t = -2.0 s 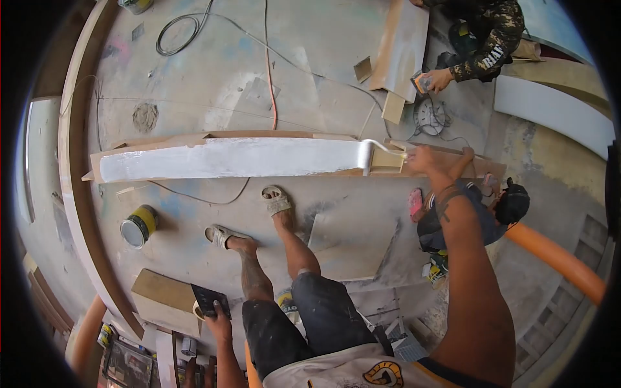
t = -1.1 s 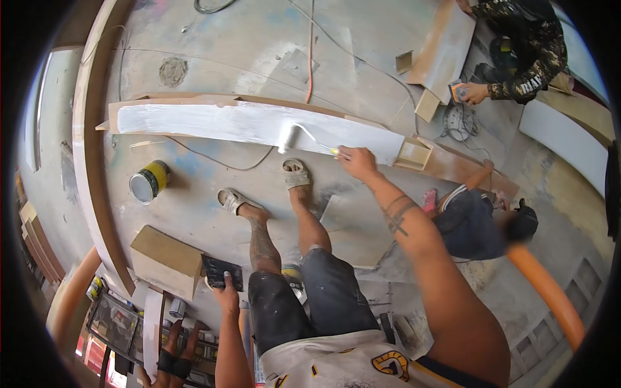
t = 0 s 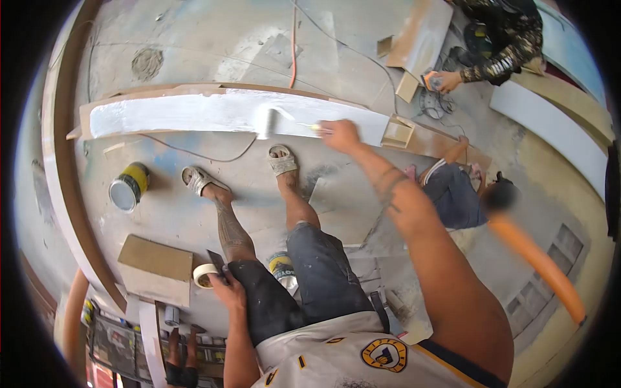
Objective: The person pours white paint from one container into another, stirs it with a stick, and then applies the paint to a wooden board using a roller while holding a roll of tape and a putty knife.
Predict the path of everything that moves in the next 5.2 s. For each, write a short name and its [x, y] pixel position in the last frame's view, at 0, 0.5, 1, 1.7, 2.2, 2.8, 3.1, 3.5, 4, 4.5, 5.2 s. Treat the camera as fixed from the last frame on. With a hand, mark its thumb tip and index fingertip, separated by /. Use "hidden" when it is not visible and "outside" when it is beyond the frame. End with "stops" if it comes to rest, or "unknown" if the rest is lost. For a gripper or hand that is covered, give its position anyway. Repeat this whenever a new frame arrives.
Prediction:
small paint roller with yellow handle: [268, 120] [226, 108] [103, 118] [114, 117] [101, 115] [78, 140] [96, 137] [100, 137] [84, 136] [228, 115] [136, 115]
roll of masking tape: [206, 275] [186, 251] [171, 252] [170, 255] [172, 255] [172, 255] [171, 254] [169, 254] [171, 256] [187, 257] [222, 252]
dark flat putty knife: [217, 264] [208, 246] [184, 244] [175, 244] [179, 246] [177, 245] [177, 244] [173, 244] [178, 247] [201, 246] [241, 240]
left hand: [224, 271]/[212, 266] [209, 267]/[196, 253] [188, 264]/[178, 255] [184, 262]/[175, 257] [186, 263]/[177, 257] [185, 262]/[176, 256] [185, 262]/[176, 256] [182, 262]/[173, 256] [185, 263]/[176, 258] [205, 263]/[195, 258] [243, 257]/[232, 251]
right hand: [321, 133]/[321, 128] [275, 123]/[278, 114] [130, 115]/[138, 108] [130, 110]/[140, 98] [119, 104]/[127, 92] [96, 131]/[102, 120] [114, 131]/[122, 121] [119, 137]/[128, 129] [105, 131]/[115, 126] [270, 122]/[283, 118] [174, 108]/[187, 100]

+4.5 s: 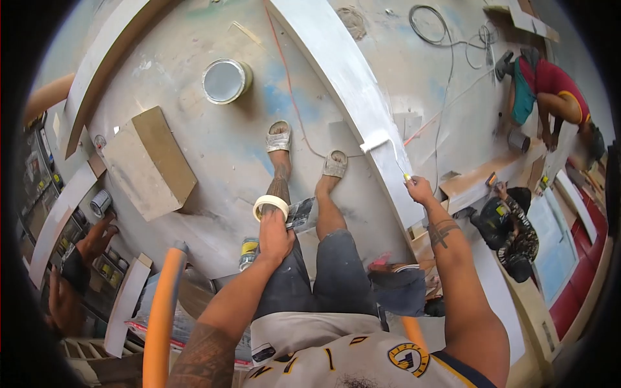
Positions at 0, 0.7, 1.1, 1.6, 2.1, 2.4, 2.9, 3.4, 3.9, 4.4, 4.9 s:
small paint roller with yellow handle: [378, 143] [346, 66] [407, 172] [381, 91] outside [319, 2] [323, 19] outside [361, 102] [313, 0] [364, 115]
roll of masking tape: [271, 208] [296, 226] [301, 216] [293, 183] [266, 147] [263, 146] [261, 145] [258, 142] [257, 143] [264, 155] [283, 182]
dark flat putty knife: [301, 213] [320, 230] [326, 222] [321, 192] [301, 150] [297, 148] [295, 145] [293, 141] [289, 142] [297, 160] [310, 188]
left hand: [288, 227]/[283, 216] [310, 243]/[306, 232] [314, 235]/[311, 224] [306, 206]/[304, 193] [286, 172]/[280, 158] [284, 168]/[277, 154] [282, 165]/[274, 152] [280, 162]/[272, 151] [277, 164]/[269, 151] [283, 179]/[277, 166] [299, 202]/[294, 193]
right hand: [404, 180]/[408, 183] [373, 104]/[377, 107] [428, 202]/[429, 202] [406, 135]/[407, 136] outside/[345, 3] [355, 30]/[361, 36] [358, 53]/[365, 58] [312, 7]/[322, 12] [393, 131]/[398, 134] [311, 8]/[323, 19] [394, 155]/[394, 151]

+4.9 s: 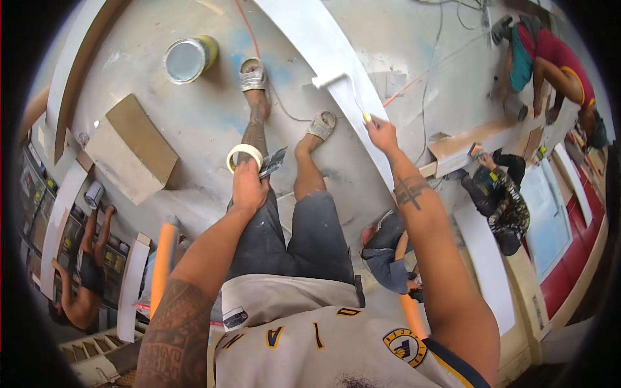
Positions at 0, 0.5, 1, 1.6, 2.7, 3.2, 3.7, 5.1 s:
small paint roller with yellow handle: [333, 79] [389, 164] [385, 146] [397, 161] [397, 146] [343, 25] outside [342, 64]
roll of masking tape: [244, 158] [274, 167] [285, 171] [290, 170] [275, 159] [254, 140] [227, 125] [234, 128]
dark flat putty knife: [273, 162] [296, 173] [301, 177] [304, 177] [296, 168] [283, 150] [260, 128] [267, 133]
left hand: [262, 177]/[256, 168] [286, 184]/[282, 176] [289, 189]/[289, 177] [294, 189]/[295, 176] [285, 181]/[284, 169] [270, 163]/[265, 152] [247, 148]/[240, 135] [252, 151]/[248, 138]
right hand: [366, 120]/[368, 116] [406, 193]/[407, 193] [398, 180]/[398, 177] [415, 193]/[415, 191] [419, 178]/[419, 177] [376, 72]/[377, 70] outside [387, 107]/[389, 107]

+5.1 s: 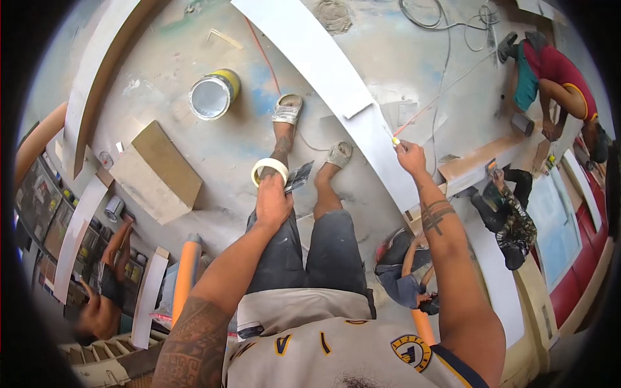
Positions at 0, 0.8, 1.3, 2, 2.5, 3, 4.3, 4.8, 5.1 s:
small paint roller with yellow handle: [360, 107] [317, 31] outside outside [362, 137] [364, 105] [418, 231] [405, 235] [408, 225]
roll of masking tape: [270, 172] [270, 174] [268, 170] [264, 167] [266, 167] [282, 174] [379, 233] [384, 239] [381, 240]
dark flat putty knife: [299, 177] [299, 179] [298, 173] [295, 170] [297, 170] [305, 178] [377, 234] stops
left hand: [286, 192]/[282, 181] [286, 194]/[281, 183] [285, 190]/[279, 180] [283, 187]/[277, 177] [284, 186]/[277, 176] [295, 194]/[291, 183] [374, 242]/[374, 235] [380, 248]/[377, 238] [377, 247]/[375, 235]
right hand: [400, 147]/[401, 146] [356, 74]/[358, 71] [325, 28]/[335, 30] [282, 22]/[290, 23] [391, 169]/[393, 167] [393, 142]/[392, 140] [416, 245]/[416, 243] [392, 237]/[387, 233] [402, 222]/[397, 218]

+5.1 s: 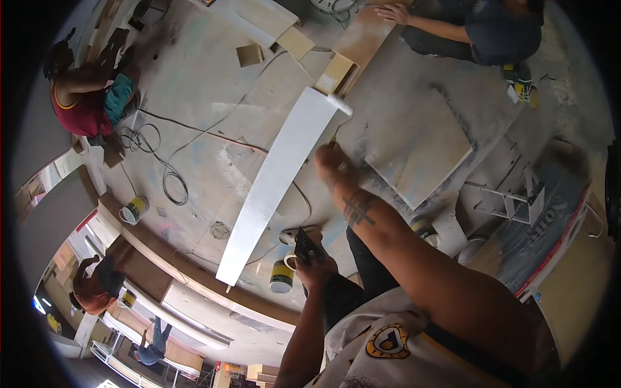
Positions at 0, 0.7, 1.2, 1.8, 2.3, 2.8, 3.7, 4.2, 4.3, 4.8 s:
small paint roller with yellow handle: [341, 107] [343, 106] [358, 53] [353, 60] [356, 64] [353, 54] [342, 48] [343, 48] [340, 54] [333, 69]
left hand: [313, 251]/[302, 250] [314, 250]/[304, 249] [311, 252]/[304, 253] [299, 246]/[293, 245] [302, 251]/[297, 252] [304, 248]/[299, 248] stops
right hand: [327, 142]/[329, 144] [338, 141]/[342, 140] [353, 84]/[355, 85] [353, 91]/[355, 94] [361, 94]/[362, 102] [354, 79]/[357, 81] [329, 77]/[337, 79] [335, 79]/[342, 79] [333, 87]/[340, 85] [338, 99]/[341, 100]

